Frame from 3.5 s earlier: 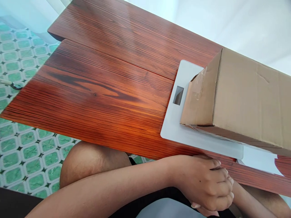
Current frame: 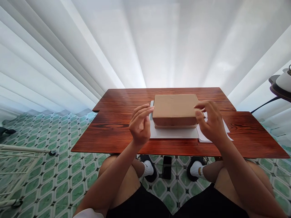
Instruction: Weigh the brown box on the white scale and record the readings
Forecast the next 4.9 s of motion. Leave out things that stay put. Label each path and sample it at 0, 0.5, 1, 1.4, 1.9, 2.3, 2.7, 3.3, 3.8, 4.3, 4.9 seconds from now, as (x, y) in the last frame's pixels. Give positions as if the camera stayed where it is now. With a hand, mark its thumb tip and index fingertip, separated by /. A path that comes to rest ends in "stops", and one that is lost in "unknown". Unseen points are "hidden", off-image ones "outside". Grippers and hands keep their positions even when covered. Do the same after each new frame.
brown cardboard box: (176, 110) (176, 110) (177, 110) (177, 109) (167, 105) (164, 103) (157, 102) (130, 105) (127, 109) (129, 109) (129, 110)
left hand: (148, 116)/(155, 110) (151, 110)/(148, 100) (158, 112)/(157, 103) (155, 111)/(156, 102) (141, 106)/(144, 97) (134, 108)/(137, 97) (124, 108)/(127, 98) (95, 109)/(96, 101) (93, 108)/(94, 103) (98, 108)/(97, 103) (100, 113)/(93, 103)
right hand: (197, 111)/(194, 111) (193, 108)/(200, 100) (194, 108)/(197, 106) (193, 107)/(197, 106) (180, 114)/(187, 102) (174, 120)/(182, 103) (165, 118)/(172, 101) (138, 117)/(143, 101) (134, 119)/(139, 106) (135, 119)/(139, 106) (134, 120)/(134, 107)

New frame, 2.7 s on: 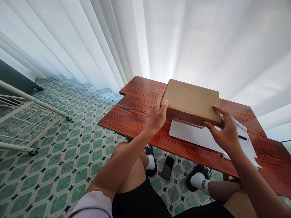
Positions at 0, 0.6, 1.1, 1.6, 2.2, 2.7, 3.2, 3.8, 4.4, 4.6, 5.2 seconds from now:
brown cardboard box: (192, 103) (161, 98) (155, 100) (156, 101) (154, 102) (152, 103) (147, 101) stops
black pen: (240, 137) (240, 137) (240, 137) (240, 137) (240, 137) (240, 137) (240, 137) (240, 137) (240, 137) (240, 137) (228, 132)
left hand: (166, 100)/(169, 90) (136, 92)/(138, 85) (133, 90)/(133, 86) (135, 92)/(134, 87) (133, 97)/(130, 85) (133, 96)/(136, 82) (181, 127)/(189, 131) (200, 158)/(204, 160) (226, 179)/(230, 180) (260, 180)/(270, 182) (251, 166)/(257, 160)
right hand: (203, 122)/(213, 107) (173, 112)/(179, 98) (166, 113)/(171, 101) (166, 113)/(171, 101) (165, 114)/(167, 101) (168, 116)/(171, 101) (201, 126)/(194, 122) (207, 149)/(204, 151) (225, 142)/(225, 147) (247, 133)/(243, 133) (239, 135)/(236, 131)

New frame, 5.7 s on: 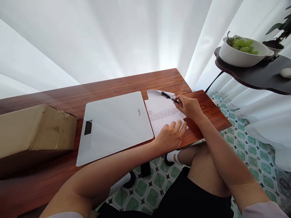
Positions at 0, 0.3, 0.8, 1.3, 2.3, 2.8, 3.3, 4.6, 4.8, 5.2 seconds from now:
black pen: (171, 98) (195, 106) (193, 104) (192, 104) (192, 103) (193, 103) (191, 103) (165, 101) (164, 100) (161, 102)
left hand: (181, 134)/(185, 123) (181, 134)/(185, 123) (181, 134)/(184, 124) (181, 133)/(183, 124) (180, 134)/(183, 124) (180, 134)/(184, 124) (181, 134)/(183, 124) (184, 134)/(185, 127) (184, 135)/(185, 127) (184, 136)/(183, 137)
right hand: (175, 103)/(176, 101) (181, 103)/(180, 104) (177, 108)/(181, 111) (176, 108)/(182, 111) (177, 108)/(182, 110) (177, 108)/(183, 110) (178, 108)/(183, 110) (173, 103)/(172, 99) (172, 102)/(172, 99) (171, 92)/(170, 99)

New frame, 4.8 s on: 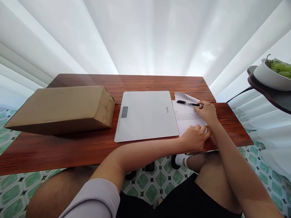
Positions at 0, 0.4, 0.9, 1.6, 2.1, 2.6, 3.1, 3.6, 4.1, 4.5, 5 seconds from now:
brown cardboard box: (64, 110) (64, 110) (64, 110) (64, 110) (64, 110) (64, 110) (64, 110) (80, 110) (83, 109) (83, 108) (73, 104)
left hand: (204, 140)/(206, 133) (206, 140)/(203, 141) (202, 147)/(197, 148) (127, 125)/(124, 131) (91, 124)/(93, 133) (40, 116)/(55, 121) (5, 114)/(4, 102) (19, 114)/(22, 109) (26, 113)/(33, 114) (24, 113)/(31, 113) (9, 111)/(5, 106)
right hand: (195, 107)/(196, 104) (200, 98)/(195, 104) (206, 97)/(197, 105) (190, 102)/(190, 111) (188, 107)/(189, 115) (164, 117)/(166, 121) (98, 112)/(105, 99) (83, 130)/(96, 105) (91, 127)/(99, 109) (95, 125)/(101, 113) (84, 132)/(97, 112)

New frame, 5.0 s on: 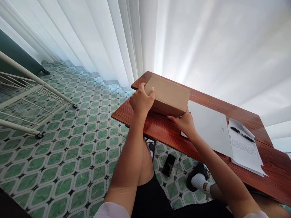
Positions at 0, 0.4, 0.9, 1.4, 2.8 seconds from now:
brown cardboard box: (166, 96) (170, 93) (175, 90) (196, 92) (226, 120)
left hand: (152, 89)/(145, 85) (161, 103)/(147, 79) (162, 100)/(151, 77) (180, 101)/(172, 81) (202, 121)/(206, 112)
right hand: (169, 116)/(178, 107) (175, 111)/(182, 105) (180, 109)/(187, 106) (204, 113)/(212, 111) (233, 141)/(240, 138)

